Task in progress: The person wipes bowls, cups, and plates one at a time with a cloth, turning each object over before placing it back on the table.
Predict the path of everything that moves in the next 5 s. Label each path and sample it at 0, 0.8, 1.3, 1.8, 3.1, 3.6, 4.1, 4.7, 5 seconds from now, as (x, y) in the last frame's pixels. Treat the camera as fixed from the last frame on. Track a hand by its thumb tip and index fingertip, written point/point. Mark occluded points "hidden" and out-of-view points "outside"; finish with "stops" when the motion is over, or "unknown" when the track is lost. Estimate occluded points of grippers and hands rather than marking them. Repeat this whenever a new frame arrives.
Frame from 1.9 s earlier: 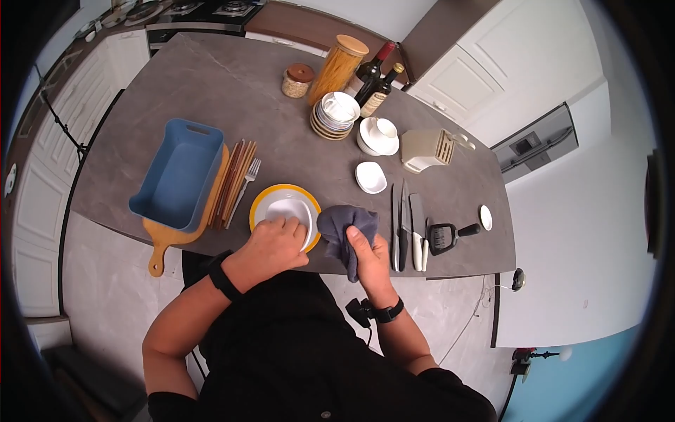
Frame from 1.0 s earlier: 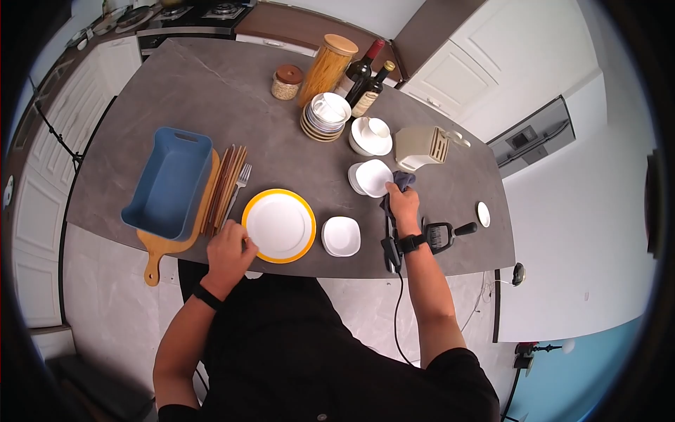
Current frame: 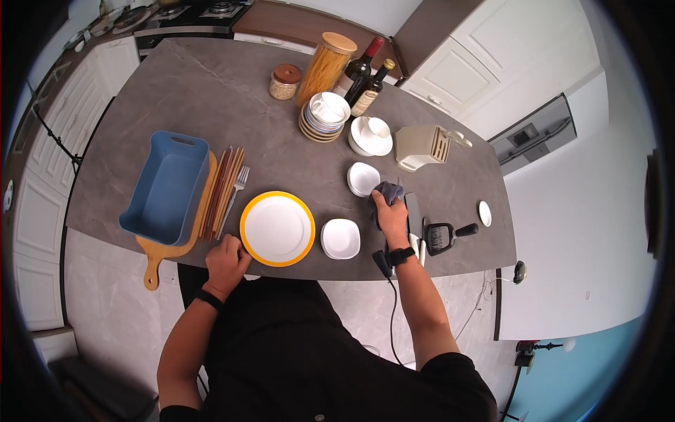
dark gray cloth: (389, 193) (329, 250) (347, 231) (373, 204) (382, 176) (348, 198) (290, 223) (304, 238) (308, 243)
small white square bowl: (341, 237) (339, 232) (320, 244) (296, 245) (286, 250) (283, 240) (278, 245) (287, 247) (292, 251)
left hand: (243, 249)/(237, 250) (262, 256)/(257, 253) (317, 275)/(303, 221) (303, 265)/(295, 224) (293, 269)/(285, 227) (296, 260)/(281, 214) (295, 266)/(278, 215) (302, 274)/(282, 219) (307, 279)/(288, 222)
right hand: (375, 192)/(385, 201) (340, 264)/(340, 249) (332, 247)/(335, 234) (359, 209)/(369, 210) (374, 184)/(387, 183) (351, 185)/(347, 193) (289, 225)/(288, 217) (295, 232)/(289, 235) (296, 237)/(293, 237)

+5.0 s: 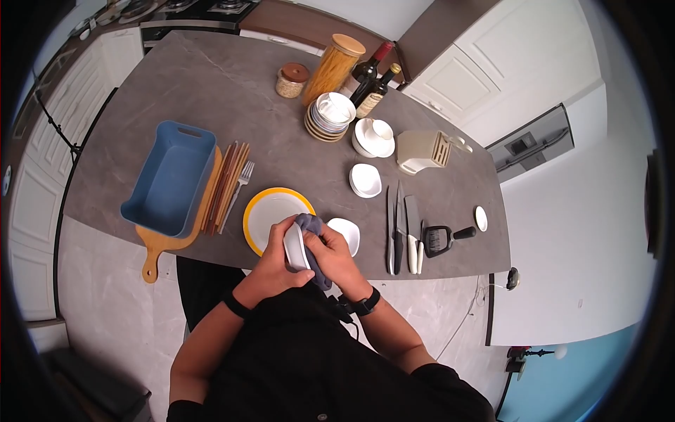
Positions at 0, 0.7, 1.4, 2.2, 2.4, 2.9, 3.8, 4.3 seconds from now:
dark gray cloth: (313, 238) (313, 240) (307, 230) (294, 229) (300, 236) (288, 245) (315, 254) (297, 250)
small white square bowl: (295, 247) (296, 245) (293, 242) (278, 231) (280, 234) (270, 228) (290, 231) (278, 234)
left hand: (312, 274)/(294, 217) (312, 273)/(292, 216) (309, 268)/(292, 214) (294, 252)/(277, 206) (298, 258)/(280, 209) (272, 221)/(286, 216) (273, 218)/(282, 219) (266, 220)/(284, 216)
right hand: (302, 232)/(298, 232) (305, 234)/(314, 228) (302, 236)/(320, 224) (292, 250)/(292, 237) (292, 249)/(290, 230) (278, 272)/(277, 233) (282, 263)/(290, 240) (273, 263)/(284, 235)

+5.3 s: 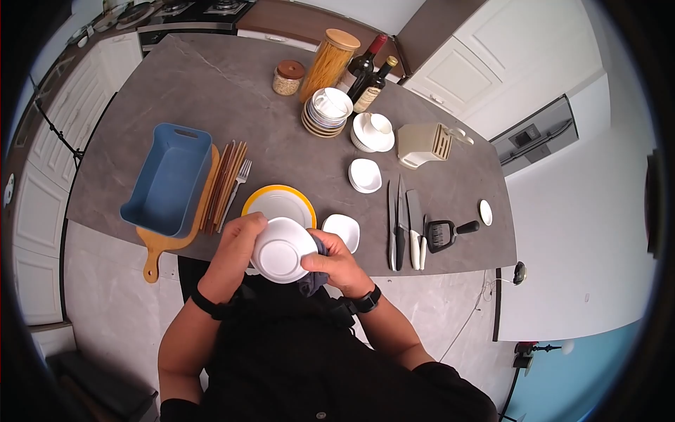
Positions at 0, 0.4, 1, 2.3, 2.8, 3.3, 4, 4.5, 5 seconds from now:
dark gray cloth: (313, 276) (324, 209) (288, 200) (336, 264) (381, 204) (388, 177) (402, 179) (354, 231) (355, 232)
small white square bowl: (283, 250) (257, 232) (284, 225) (303, 238) (346, 198) (367, 169) stops
left hand: (258, 215)/(275, 231) (235, 211)/(254, 222) (289, 245)/(281, 246) (299, 266)/(300, 262) (310, 249)/(317, 242) (298, 257)/(296, 254) (324, 246)/(329, 241) (330, 247)/(333, 243) (335, 245)/(337, 241)
right hand: (302, 258)/(290, 242) (327, 215)/(324, 207) (296, 210)/(283, 197) (337, 232)/(318, 245) (367, 203)/(369, 213) (382, 172)/(391, 179) (403, 178)/(414, 189) (353, 241)/(362, 230) (354, 241)/(363, 232)

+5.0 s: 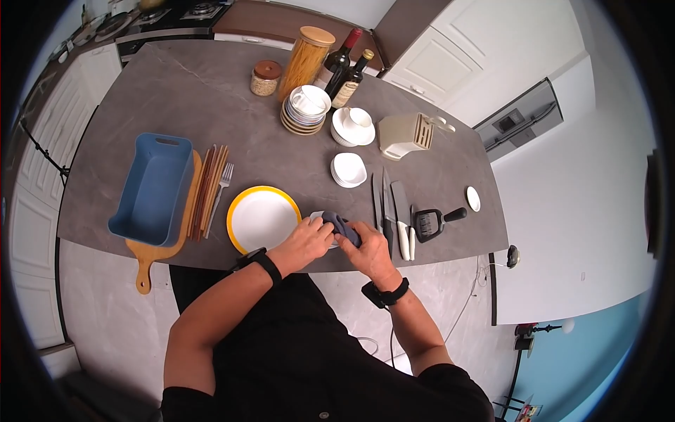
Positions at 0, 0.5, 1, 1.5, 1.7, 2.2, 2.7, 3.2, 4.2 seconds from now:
dark gray cloth: (341, 228) (345, 243) (311, 251) (291, 225) (294, 246) (297, 248) (276, 229) (264, 234) (266, 166)
small white square bowl: (324, 230) (323, 239) (260, 239) (253, 227) (252, 229) (256, 226) (250, 223) (238, 229) (247, 102)
left hand: (321, 242)/(324, 237) (321, 228)/(323, 224) (287, 255)/(274, 196) (264, 224)/(257, 210) (285, 245)/(253, 197) (287, 247)/(254, 195) (254, 214)/(266, 231) (237, 218)/(257, 231) (240, 178)/(232, 173)
right hand: (340, 237)/(348, 226) (324, 254)/(330, 236) (293, 228)/(282, 222) (275, 232)/(273, 228) (279, 218)/(271, 223) (285, 222)/(271, 220) (265, 242)/(273, 239) (249, 248)/(260, 242) (252, 167)/(253, 175)

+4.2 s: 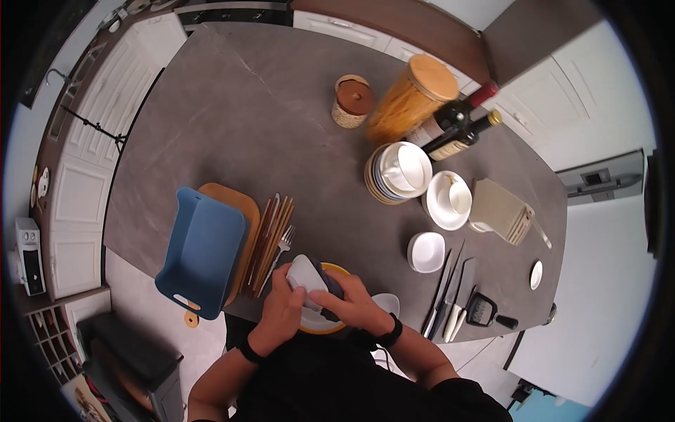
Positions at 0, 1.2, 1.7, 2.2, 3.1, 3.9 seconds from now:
dark gray cloth: (330, 287) (342, 364) (352, 397) (342, 401) (348, 381) (353, 389)
small white square bowl: (307, 279) (317, 356) (327, 392) (323, 382) (326, 372) (329, 380)
left hand: (299, 289)/(291, 265) (316, 357)/(304, 332) (332, 388)/(318, 372) (303, 369)/(310, 368) (315, 377)/(306, 368) unknown
right hand: (312, 296)/(314, 288) (327, 370)/(324, 354) (336, 396)/(330, 384) (326, 398)/(322, 381) (336, 378)/(327, 363) (337, 386)/(330, 371)

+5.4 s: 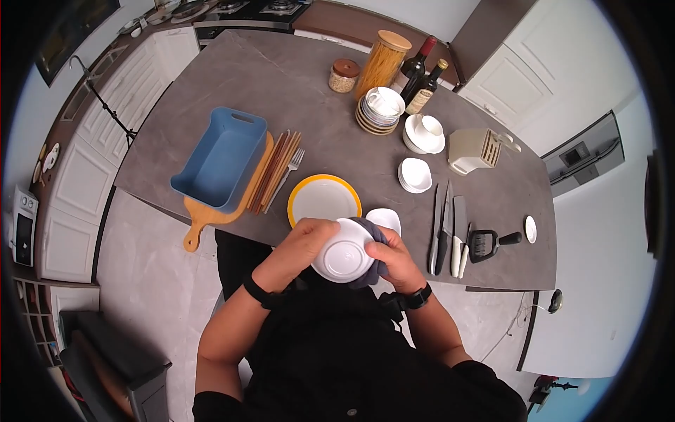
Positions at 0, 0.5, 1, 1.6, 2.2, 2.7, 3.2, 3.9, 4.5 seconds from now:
dark gray cloth: (372, 257) (324, 205) (339, 194) (338, 214) (373, 229) (441, 188) (436, 163) (412, 200) (398, 240)
small white square bowl: (343, 251) (344, 240) (346, 229) (361, 252) (347, 238) (415, 189) (418, 171) stops
small white square bowl: (384, 223) (384, 223) (384, 223) (384, 223) (384, 223) (384, 223) (384, 226) (390, 235) (376, 218)
left hand: (332, 220)/(342, 239) (321, 214)/(330, 222) (352, 252)/(345, 242) (358, 279)/(364, 260) (339, 256)/(342, 252) (370, 238)/(377, 230) (369, 247)/(375, 240) (379, 237)/(380, 232) (369, 222)/(368, 191)
right hand: (368, 242)/(349, 228) (329, 230)/(335, 200) (358, 204)/(338, 202) (363, 214)/(341, 221) (376, 223)/(363, 227) (432, 190)/(436, 192) (430, 171)/(440, 173) (409, 206)/(412, 205) (380, 235)/(376, 230)

